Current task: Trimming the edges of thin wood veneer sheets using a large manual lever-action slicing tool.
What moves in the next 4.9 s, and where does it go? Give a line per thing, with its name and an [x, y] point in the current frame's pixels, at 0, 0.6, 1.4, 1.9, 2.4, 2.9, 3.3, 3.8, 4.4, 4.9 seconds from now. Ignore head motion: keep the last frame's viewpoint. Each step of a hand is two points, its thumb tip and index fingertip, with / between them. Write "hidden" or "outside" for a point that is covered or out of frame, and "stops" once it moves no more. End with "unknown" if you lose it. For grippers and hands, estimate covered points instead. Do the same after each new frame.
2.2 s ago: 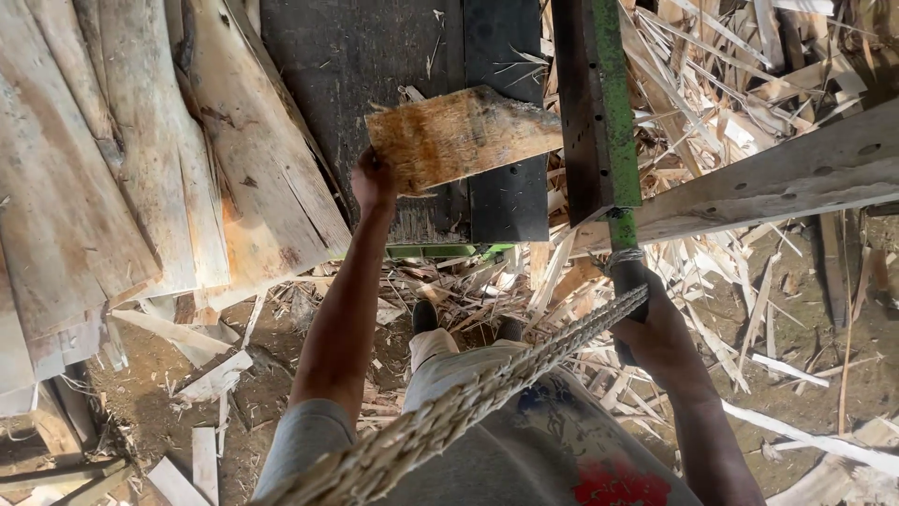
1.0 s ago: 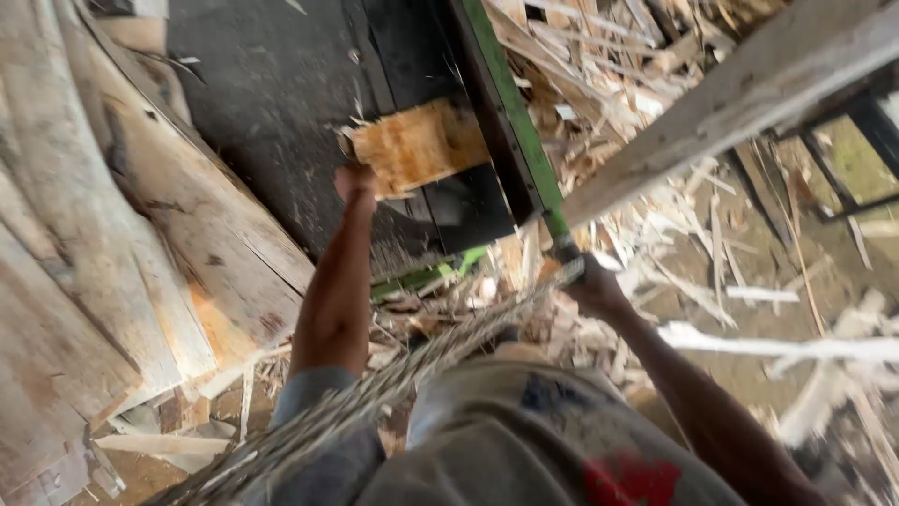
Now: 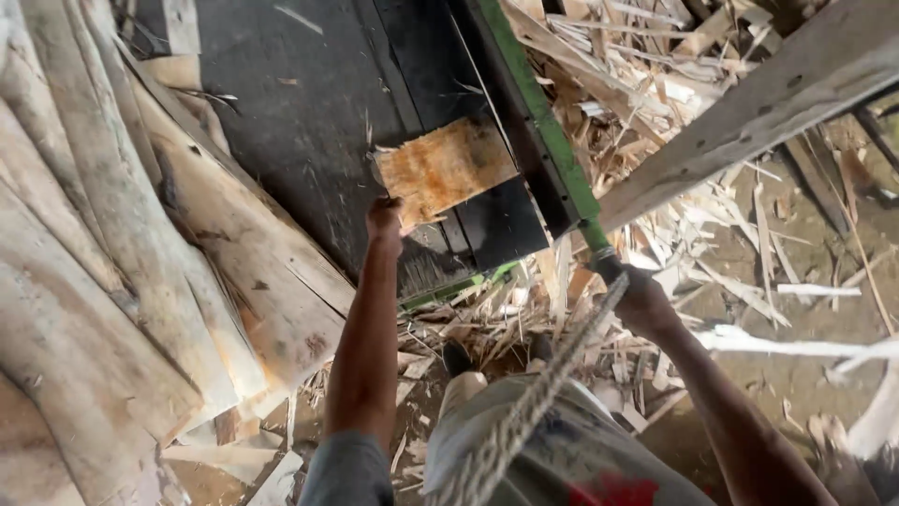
green cutter lever with blade and black handle: [545, 134] [580, 152] [581, 172] stops
small orange-stained veneer piece: [444, 170] [449, 201] [470, 276] [411, 306] [382, 313] [370, 309] [370, 312] [386, 320] [375, 313] [394, 301]
left hand: [402, 206]/[395, 209] [414, 263]/[409, 254] [425, 346]/[402, 321] [374, 344]/[365, 338] [403, 347]/[381, 323] [384, 364]/[355, 338] [399, 357]/[356, 347] [388, 367]/[370, 346] [379, 372]/[368, 342] [405, 349]/[392, 333]
right hand: [603, 293]/[600, 274] [650, 283]/[614, 272] [542, 287]/[534, 273] [483, 333]/[469, 311] [446, 334]/[432, 313] [449, 326]/[441, 313] [444, 334]/[447, 313] [455, 325]/[448, 312] [451, 320]/[443, 310] [458, 322]/[453, 307]

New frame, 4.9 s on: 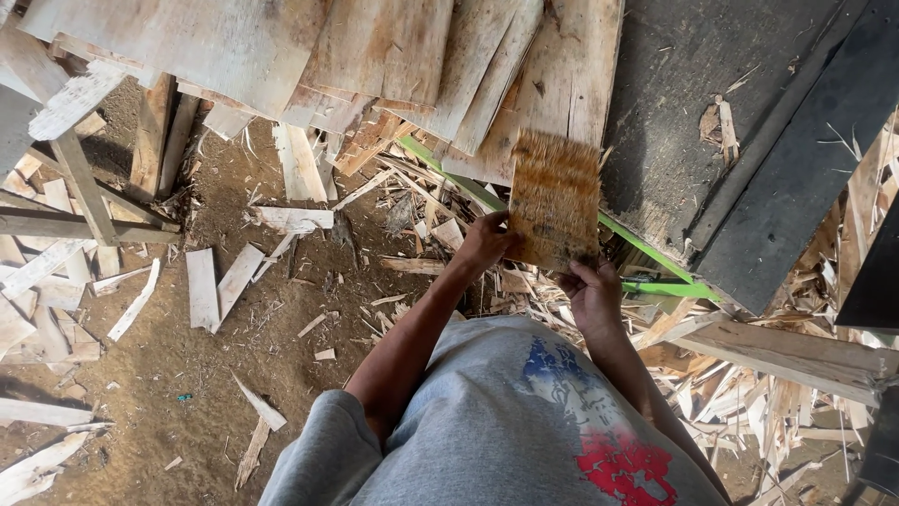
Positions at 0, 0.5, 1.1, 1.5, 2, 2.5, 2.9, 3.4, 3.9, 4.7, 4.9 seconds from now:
green cutter lever with blade and black handle: [879, 274] [879, 274] [814, 200] [768, 220] [759, 216] [787, 223] [727, 218] [803, 207] [766, 201] [777, 161] [777, 161]
small orange-stained veneer piece: [555, 200] [616, 219] [655, 208] [672, 214] [680, 208] [684, 213] [676, 192] [616, 210] [449, 179] hidden hidden
left hand: [518, 235]/[519, 218] [570, 246]/[569, 226] [616, 237]/[618, 219] [640, 235]/[655, 202] [644, 228]/[658, 202] [641, 226]/[656, 193] [639, 228]/[651, 191] [564, 262]/[565, 252] [462, 267]/[460, 254] [619, 181]/[618, 158] [620, 184]/[624, 157]
right hand: [576, 262]/[581, 251] [617, 294]/[625, 279] [680, 340]/[707, 312] [653, 362]/[686, 344] [653, 357]/[689, 341] [689, 360]/[721, 339] [630, 355]/[663, 344] [684, 335]/[710, 320] [659, 309]/[689, 296] [584, 291]/[589, 288] [595, 276]/[599, 278]

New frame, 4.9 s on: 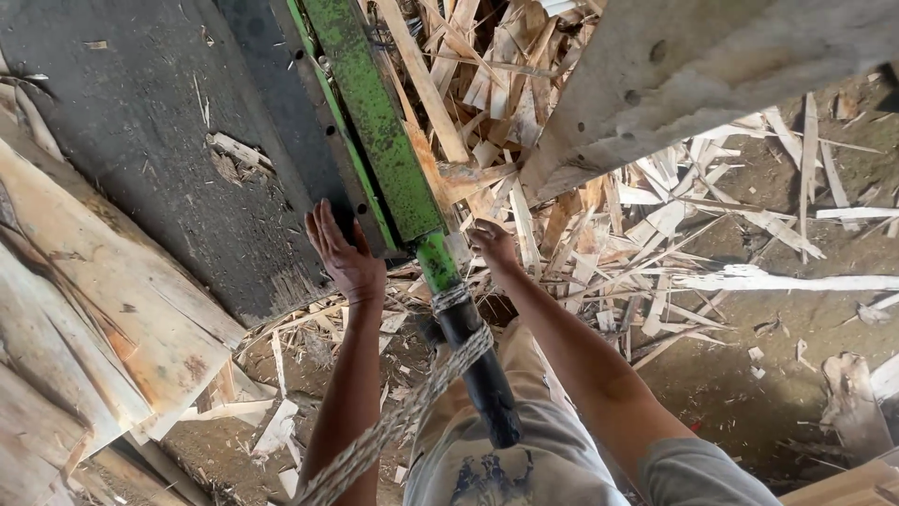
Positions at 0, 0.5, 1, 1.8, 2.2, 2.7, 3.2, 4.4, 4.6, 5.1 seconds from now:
green cutter lever with blade and black handle: [375, 141] [375, 141] [375, 141] [361, 96] [394, 89] [411, 77] [420, 85] [304, 53] [310, 67] [259, 66]
narrow orange-stained veneer offcut: hidden hidden [479, 95] [320, 176] [370, 121] [357, 90] [359, 74] [346, 368] [214, 356] hidden
left hand: [352, 216]/[320, 198] [366, 211]/[316, 195] [341, 236]/[318, 222] [336, 217]/[344, 215] [382, 164]/[386, 172] [365, 141]/[361, 141] [370, 129]/[372, 138] [358, 385]/[364, 376] [228, 386]/[244, 368] [372, 354]/[378, 360]
right hand: [466, 233]/[473, 221] [447, 210]/[454, 206] [520, 180]/[522, 170] [509, 390]/[499, 293] [510, 325]/[501, 268] [509, 287]/[511, 230] [498, 280]/[507, 239] [423, 280]/[430, 246] [420, 280]/[422, 238] [391, 292]/[402, 267]

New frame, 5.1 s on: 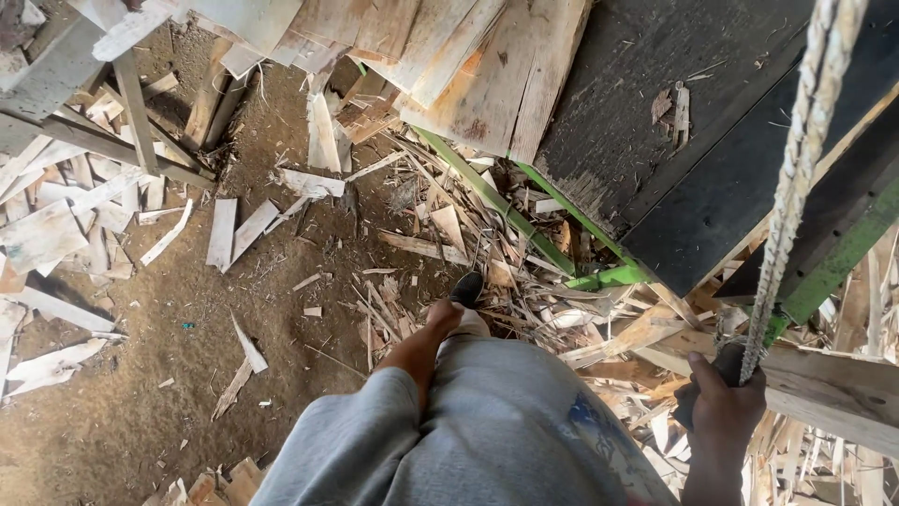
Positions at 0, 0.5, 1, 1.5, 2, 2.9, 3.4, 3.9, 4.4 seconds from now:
large pale veneer sheet: [253, 17] [253, 17] [253, 17] [253, 17] [253, 17] outside outside outside outside
left hand: [463, 304]/[453, 309] [443, 304]/[440, 308] [430, 187]/[436, 191] [386, 134]/[376, 139] [294, 141]/[288, 140] [204, 84]/[225, 104] [203, 90]/[213, 112] [192, 61]/[208, 72] [267, 76]/[266, 67]
right hand: [695, 354]/[719, 357] [697, 342]/[722, 333] [762, 389]/[765, 370] [570, 343]/[560, 350] [497, 293]/[494, 293] [372, 112]/[414, 93] [371, 82]/[415, 86] [358, 107]/[397, 83] [325, 57]/[357, 43]

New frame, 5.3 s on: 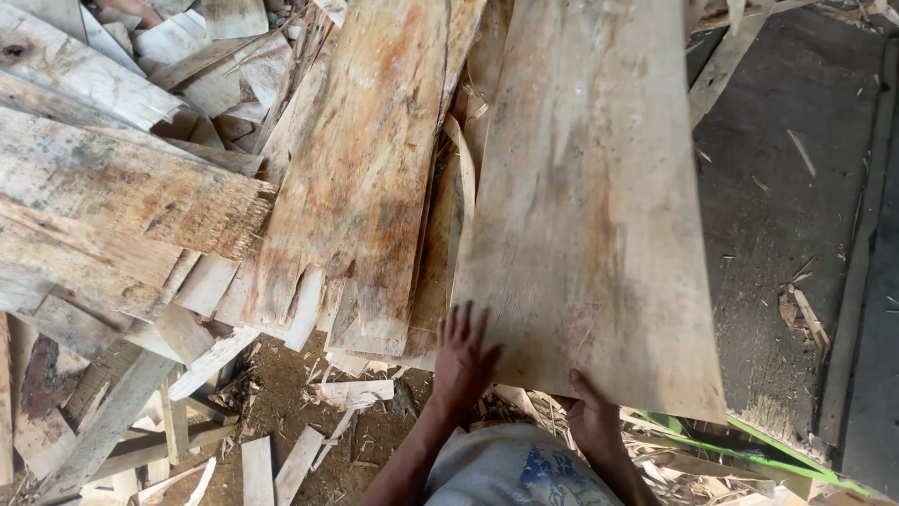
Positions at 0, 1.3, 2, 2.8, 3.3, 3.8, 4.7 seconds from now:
large pale veneer sheet: [590, 190] [619, 218] [650, 224] [808, 313] outside outside outside
brownish veneer sheet with split edge: [457, 197] [482, 203] [499, 191] stops
left hand: [509, 357]/[494, 312] [458, 187]/[460, 192] [522, 341]/[502, 301] [602, 391]/[576, 354] [814, 467]/[782, 426] [607, 442]/[652, 459] outside
right hand: [575, 381]/[572, 366] [625, 384]/[624, 378] [606, 418]/[595, 414] [735, 494]/[745, 469] outside outside/[737, 502] outside

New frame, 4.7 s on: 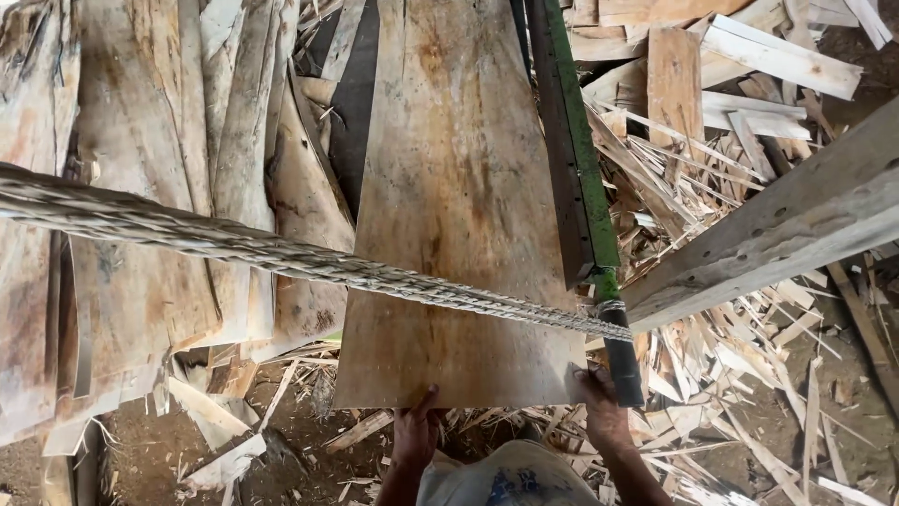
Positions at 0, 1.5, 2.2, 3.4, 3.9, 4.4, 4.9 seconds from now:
green cutter lever with blade and black handle: [579, 162] [554, 165] [552, 178] [565, 185] [574, 200] [570, 200] [569, 168]
large pale veneer sheet: [457, 197] [442, 182] [442, 173] [449, 165] [446, 172] [441, 175] [444, 185]
left hand: [431, 390]/[433, 393] [445, 331]/[446, 320] [447, 284]/[433, 272] [443, 268]/[429, 259] [439, 266]/[425, 252] [427, 265]/[416, 255] [442, 374]/[439, 364]
right hand: [583, 383]/[576, 378] [570, 355]/[587, 318] [567, 360]/[583, 334] [579, 351]/[590, 325] [580, 348]/[598, 327] [579, 347]/[589, 330] [609, 363]/[584, 357]

